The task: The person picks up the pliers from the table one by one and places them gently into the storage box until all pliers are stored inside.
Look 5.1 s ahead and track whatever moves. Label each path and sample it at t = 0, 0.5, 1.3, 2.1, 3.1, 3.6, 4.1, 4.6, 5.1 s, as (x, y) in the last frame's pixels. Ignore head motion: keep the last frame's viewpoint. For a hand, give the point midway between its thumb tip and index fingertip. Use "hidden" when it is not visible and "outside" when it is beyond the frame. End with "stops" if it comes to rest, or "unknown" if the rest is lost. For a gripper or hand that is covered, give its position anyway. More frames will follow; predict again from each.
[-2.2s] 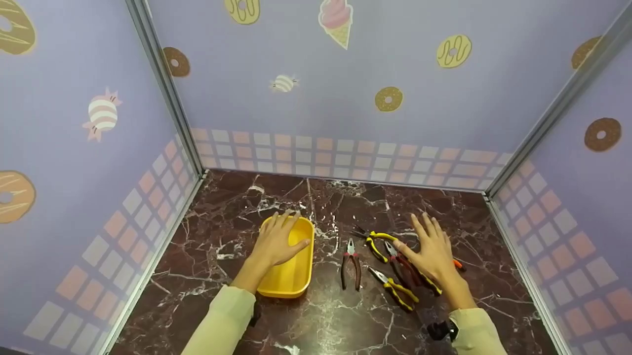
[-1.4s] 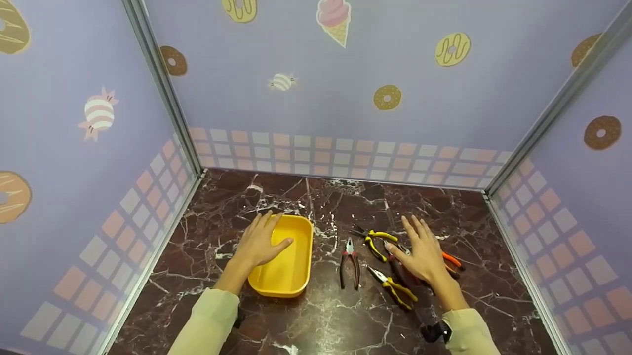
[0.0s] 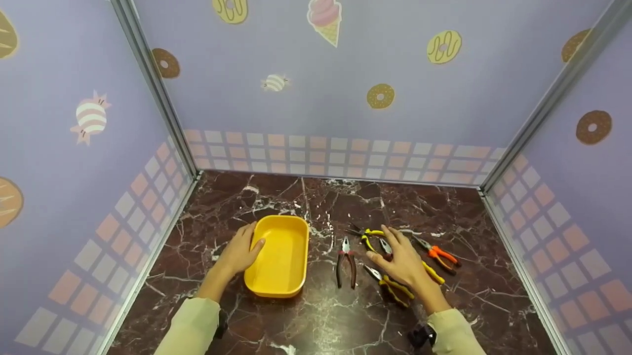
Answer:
left hand: (257, 226) (251, 231) (253, 240) (254, 234) stops
right hand: (372, 235) (361, 241) (349, 246) (345, 253) (342, 262) stops

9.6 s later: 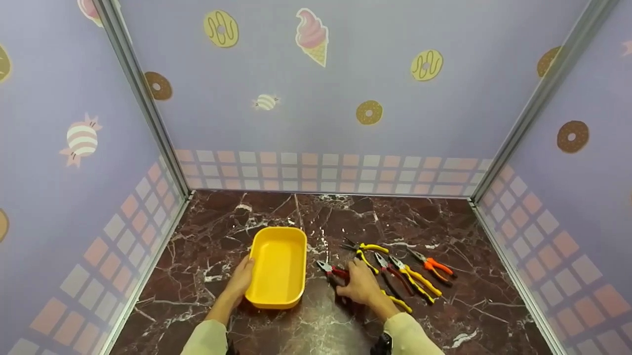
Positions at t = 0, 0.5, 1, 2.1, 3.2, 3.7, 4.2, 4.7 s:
red and black combination pliers: (333, 272) (334, 270) (336, 263) (328, 256) (316, 256) (310, 258) (304, 259) (298, 261)
right hand: (339, 277) (339, 273) (340, 266) (331, 259) (320, 260) (315, 261) (309, 263) (303, 264)

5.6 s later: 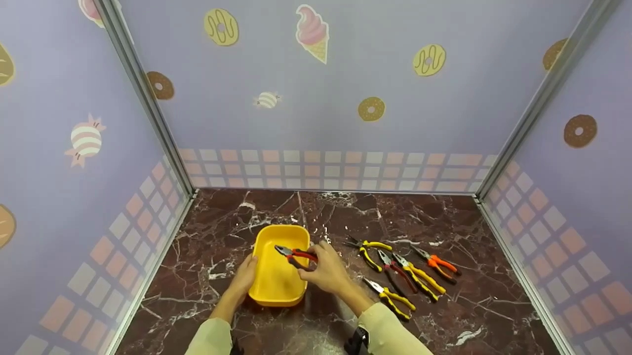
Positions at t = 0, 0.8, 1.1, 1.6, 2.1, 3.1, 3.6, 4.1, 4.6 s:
red and black combination pliers: (294, 255) (290, 255) (286, 257) (283, 256) (278, 261) (276, 267) (275, 272) stops
right hand: (299, 260) (293, 259) (289, 261) (286, 260) (282, 265) (279, 269) (281, 275) (281, 281) (279, 273)

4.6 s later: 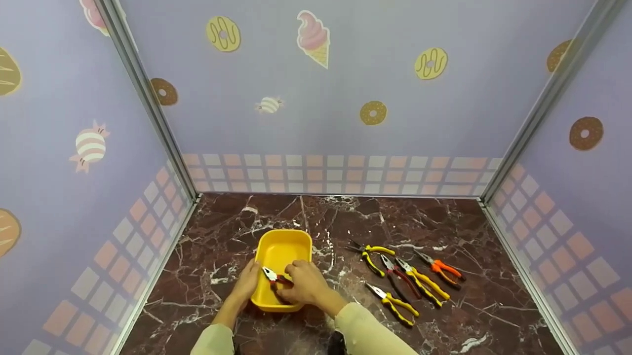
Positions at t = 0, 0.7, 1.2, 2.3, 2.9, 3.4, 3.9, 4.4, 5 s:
right hand: (280, 278) (288, 273) (302, 271) (338, 256) (355, 251) (364, 247) (371, 250) (375, 251) (379, 255)

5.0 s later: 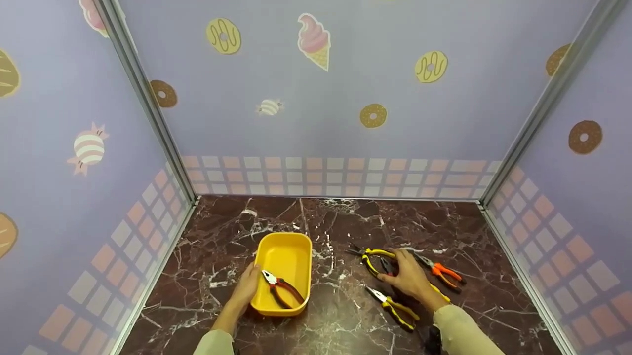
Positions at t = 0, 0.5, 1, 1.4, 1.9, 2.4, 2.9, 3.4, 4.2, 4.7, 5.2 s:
right hand: (380, 258) (379, 258) (379, 259) (378, 259) (378, 258) (378, 258) (378, 260) (378, 260) (373, 249) (371, 258) (371, 267)

